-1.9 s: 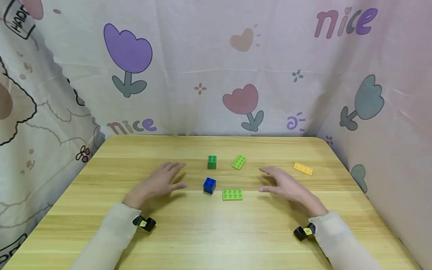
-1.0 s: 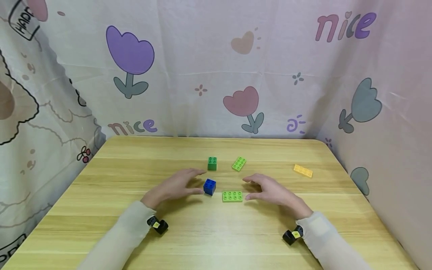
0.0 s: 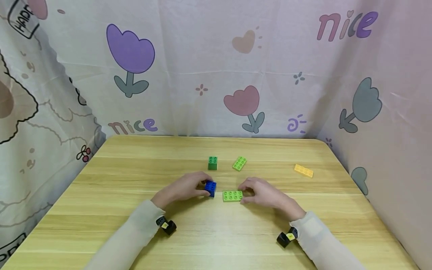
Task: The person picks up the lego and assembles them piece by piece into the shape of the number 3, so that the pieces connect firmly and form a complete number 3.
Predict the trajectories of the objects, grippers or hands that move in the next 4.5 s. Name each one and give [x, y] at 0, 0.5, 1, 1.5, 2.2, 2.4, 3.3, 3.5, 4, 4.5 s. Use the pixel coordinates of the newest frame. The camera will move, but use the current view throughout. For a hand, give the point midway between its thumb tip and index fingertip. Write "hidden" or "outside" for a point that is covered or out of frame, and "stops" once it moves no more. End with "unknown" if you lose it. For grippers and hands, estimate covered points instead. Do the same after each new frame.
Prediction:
blue square brick: [211, 189] [210, 190] [215, 190] [222, 192] [229, 195] [231, 196] [235, 198] stops
lime green flat plate: [233, 196] [233, 197] [232, 198] [231, 201] [231, 204] stops
left hand: [207, 190] [207, 191] [212, 192] [219, 194] [227, 198] [228, 199] [233, 202] stops
right hand: [235, 198] [235, 200] [234, 200] [233, 204] [232, 206] [233, 206] [235, 208] stops

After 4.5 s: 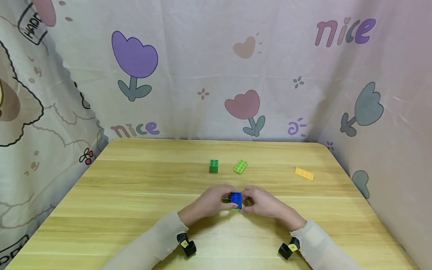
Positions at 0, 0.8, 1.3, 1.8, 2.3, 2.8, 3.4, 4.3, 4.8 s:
right hand: [237, 211] [237, 210] [237, 209] [237, 211] [238, 211] [237, 211] [236, 203] [238, 199] [255, 182]

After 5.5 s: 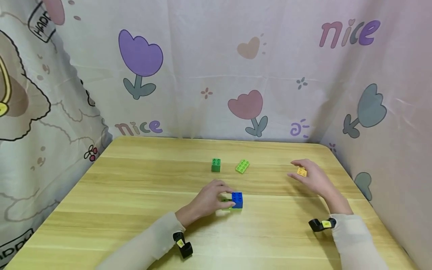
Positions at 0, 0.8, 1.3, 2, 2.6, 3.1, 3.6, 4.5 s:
yellow flat plate: [303, 172] [303, 172] [306, 174] [306, 174] [300, 172] [292, 170] [284, 173] [264, 181]
right hand: [288, 169] [307, 176] [308, 179] [309, 179] [302, 176] [295, 174] [286, 176] [266, 185]

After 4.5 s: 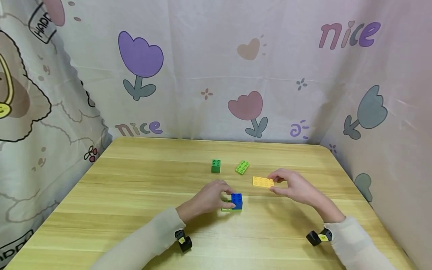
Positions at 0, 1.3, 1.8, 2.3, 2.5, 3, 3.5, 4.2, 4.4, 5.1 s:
yellow flat plate: [263, 182] [236, 196] [232, 196] stops
right hand: [266, 186] [239, 199] [234, 199] stops

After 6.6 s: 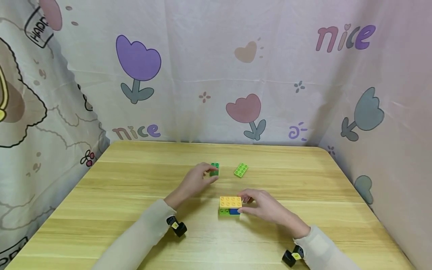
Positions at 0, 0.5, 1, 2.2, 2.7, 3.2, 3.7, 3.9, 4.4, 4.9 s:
dark green square brick: [215, 170] [215, 170] [215, 170] [217, 170] [219, 171] [225, 177] [231, 189] [233, 192] [235, 195] [237, 196]
left hand: [213, 176] [211, 168] [212, 166] [215, 170] [217, 172] [221, 179] [229, 191] [231, 194] [233, 198] [235, 200]

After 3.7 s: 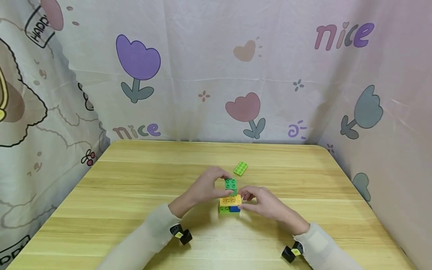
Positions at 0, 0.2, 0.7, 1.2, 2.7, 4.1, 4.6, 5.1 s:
dark green square brick: [231, 187] [232, 190] [235, 193] stops
left hand: [228, 189] [231, 192] [233, 196] stops
right hand: [234, 204] [234, 204] [234, 205] [234, 205] [237, 197] [244, 176] [244, 171] [240, 169]

